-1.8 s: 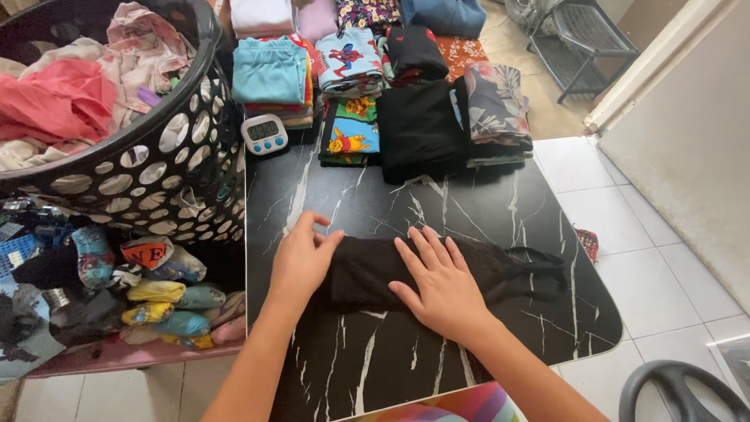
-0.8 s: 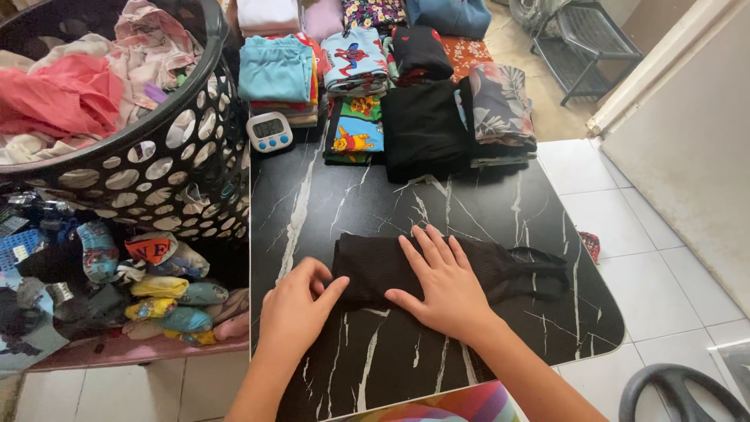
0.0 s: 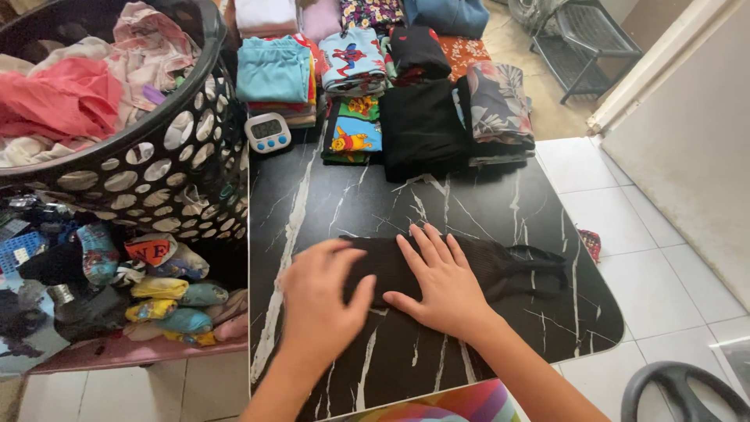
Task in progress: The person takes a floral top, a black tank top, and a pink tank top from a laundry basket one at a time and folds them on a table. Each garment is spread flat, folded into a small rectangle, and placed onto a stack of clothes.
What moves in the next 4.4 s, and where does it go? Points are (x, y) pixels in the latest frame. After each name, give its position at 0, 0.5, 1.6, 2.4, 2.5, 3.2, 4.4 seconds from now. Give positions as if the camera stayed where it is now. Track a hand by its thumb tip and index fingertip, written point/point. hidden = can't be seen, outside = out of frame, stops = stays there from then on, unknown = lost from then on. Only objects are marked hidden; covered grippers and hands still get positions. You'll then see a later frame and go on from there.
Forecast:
black tank top: (438, 272) (437, 270) (464, 290) (399, 286) (399, 289) (401, 303) (397, 279)
left hand: (369, 282)/(355, 251) (409, 292)/(370, 238) (482, 361)/(468, 285) (404, 328)/(368, 269) (404, 337)/(380, 275) (402, 363)/(411, 321) (383, 302)/(370, 262)
right hand: (387, 296)/(403, 235) (462, 276)/(486, 230) (551, 315)/(548, 304) (427, 332)/(389, 259) (443, 363)/(388, 273) (440, 357)/(429, 333) (421, 260)/(431, 231)

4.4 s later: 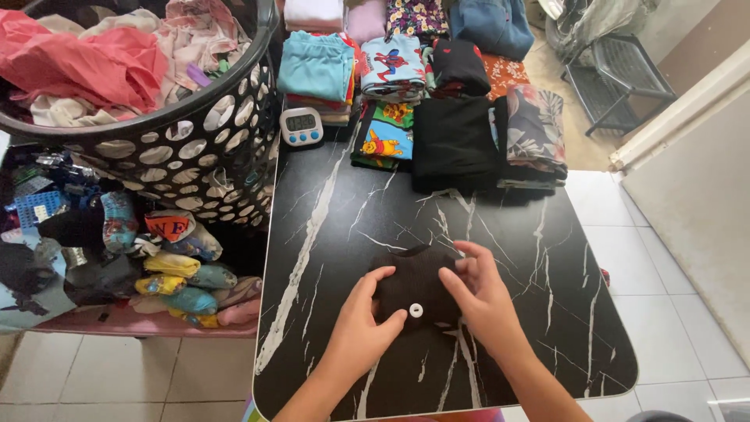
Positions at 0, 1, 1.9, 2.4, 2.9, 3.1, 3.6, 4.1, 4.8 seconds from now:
black tank top: (417, 290) (402, 298) (397, 293) (432, 282) (437, 250) (436, 224) (446, 212) (475, 213) (601, 167)
left hand: (401, 312)/(391, 269) (390, 306)/(378, 264) (393, 286)/(364, 264) (425, 280)/(419, 225) (423, 259)/(425, 234) (427, 222)/(423, 203) (443, 222)/(406, 157) (461, 212)/(471, 191) (481, 213)/(485, 155)
right hand: (443, 274)/(456, 245) (398, 307)/(396, 260) (389, 327)/(403, 256) (424, 293)/(430, 211) (447, 245)/(445, 231) (455, 201)/(449, 200) (478, 186)/(458, 186) (508, 213)/(489, 202) (646, 176)/(665, 142)

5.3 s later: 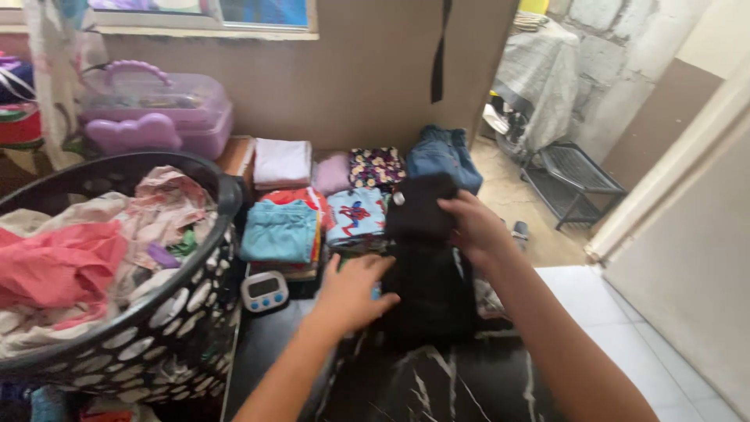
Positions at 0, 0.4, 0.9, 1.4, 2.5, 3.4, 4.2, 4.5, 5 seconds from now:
black tank top: (422, 209) (384, 163) (377, 166) (387, 170) stops
pink tank top: (56, 265) (56, 265) (56, 265) (56, 265) (7, 259) outside outside outside outside
left hand: (396, 304)/(390, 258) (365, 254)/(355, 208) (364, 259)/(352, 207) (319, 250)/(312, 216) outside outside outside/(309, 388) outside/(317, 396) outside
right hand: (443, 203)/(440, 193) (387, 155)/(398, 152) (381, 173)/(386, 177) (359, 163)/(359, 148) (67, 197)/(52, 200) (656, 397)/(648, 394) outside outside outside/(422, 415)

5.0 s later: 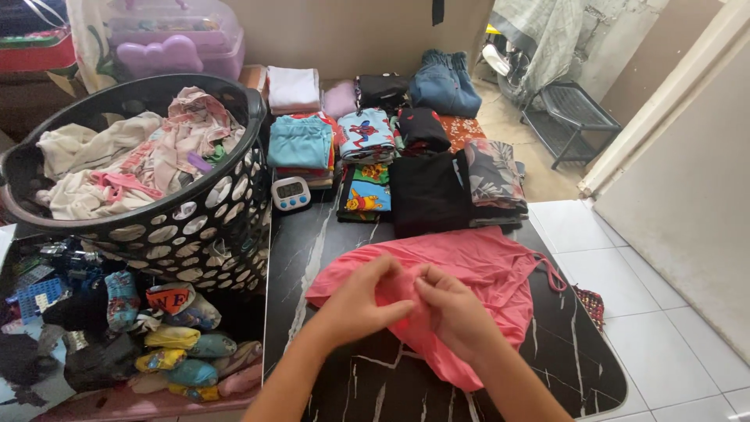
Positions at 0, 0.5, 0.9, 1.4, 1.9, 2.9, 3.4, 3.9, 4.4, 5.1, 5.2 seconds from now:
pink tank top: (439, 293) (451, 291) (460, 271) (459, 297) (468, 288) (369, 319) (395, 317) (391, 326) (402, 317) (405, 330) (402, 328)
left hand: (408, 303)/(398, 277) (387, 266)/(403, 251) (295, 232)/(302, 219) (446, 305)/(452, 300) (471, 363)/(470, 305) (315, 273)/(340, 266) (311, 282)/(328, 271) (367, 280)/(393, 284) (363, 265)/(374, 264) (382, 264)/(407, 278) (390, 264)/(413, 275)
right hand: (421, 279)/(412, 275) (506, 242)/(496, 231) (624, 237)/(624, 232) (465, 371)/(437, 374) (359, 396)/(346, 398) (494, 290)/(492, 314) (647, 270)/(597, 232) (453, 311)/(446, 319) (508, 255)/(476, 262) (484, 301)/(484, 296) (463, 312)/(457, 327)

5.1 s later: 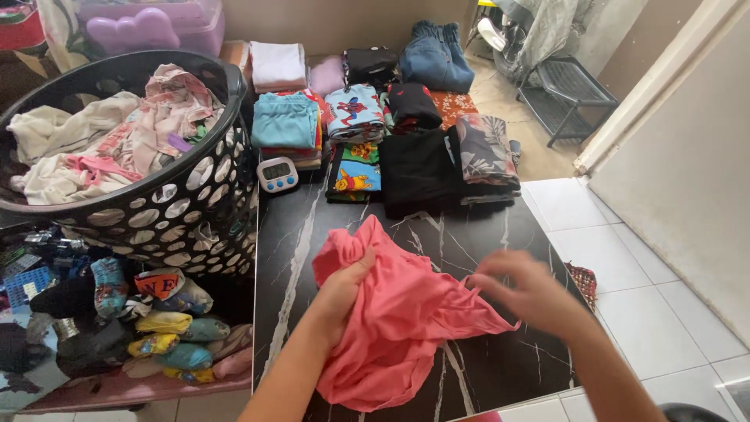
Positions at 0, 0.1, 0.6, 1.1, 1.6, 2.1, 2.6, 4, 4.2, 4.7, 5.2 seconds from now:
pink tank top: (393, 316) (389, 314) (414, 293) (412, 304) (408, 297) (413, 291) (421, 152) (414, 316) (415, 316) (420, 329) (424, 335)
left hand: (370, 250)/(396, 263) (377, 249)/(402, 260) (369, 279)/(365, 251) (299, 285)/(293, 237) (260, 265)/(268, 242) (266, 272)/(273, 260) (217, 80)/(214, 73) (315, 414)/(320, 394) (371, 359)/(373, 335) (384, 383)/(378, 324) (381, 334)/(379, 303)
right hand: (474, 284)/(473, 279) (453, 295)/(447, 311) (531, 219)/(526, 210) (568, 224)/(551, 223) (560, 248)/(547, 225) (557, 216)/(558, 214) (617, 74)/(610, 86) (561, 356)/(549, 338) (574, 313)/(555, 280) (622, 325)/(617, 314) (579, 277)/(576, 272)

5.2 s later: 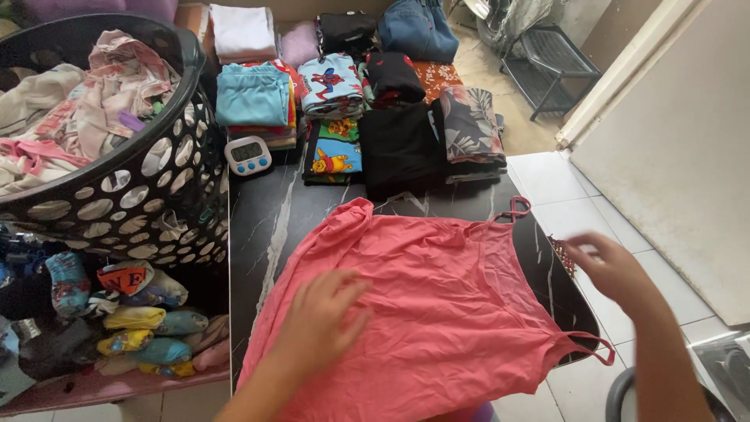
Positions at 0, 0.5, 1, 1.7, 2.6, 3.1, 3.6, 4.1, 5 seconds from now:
pink tank top: (410, 314) (407, 305) (395, 308) (397, 309) (388, 295) (372, 298) (396, 314) (379, 258) (375, 265)
left hand: (366, 315)/(364, 283) (353, 218)/(344, 200) (270, 205)/(275, 202) (309, 223)/(296, 207) (250, 200)/(257, 158) (175, 212)/(170, 220) (123, 196)/(132, 206) (254, 168)/(261, 157) (343, 372)/(322, 301)
right hand: (566, 250)/(563, 245) (500, 215)/(500, 214) (567, 246)/(577, 258) (472, 241)/(486, 249) (520, 215)/(515, 181) (584, 210)/(580, 217) unknown

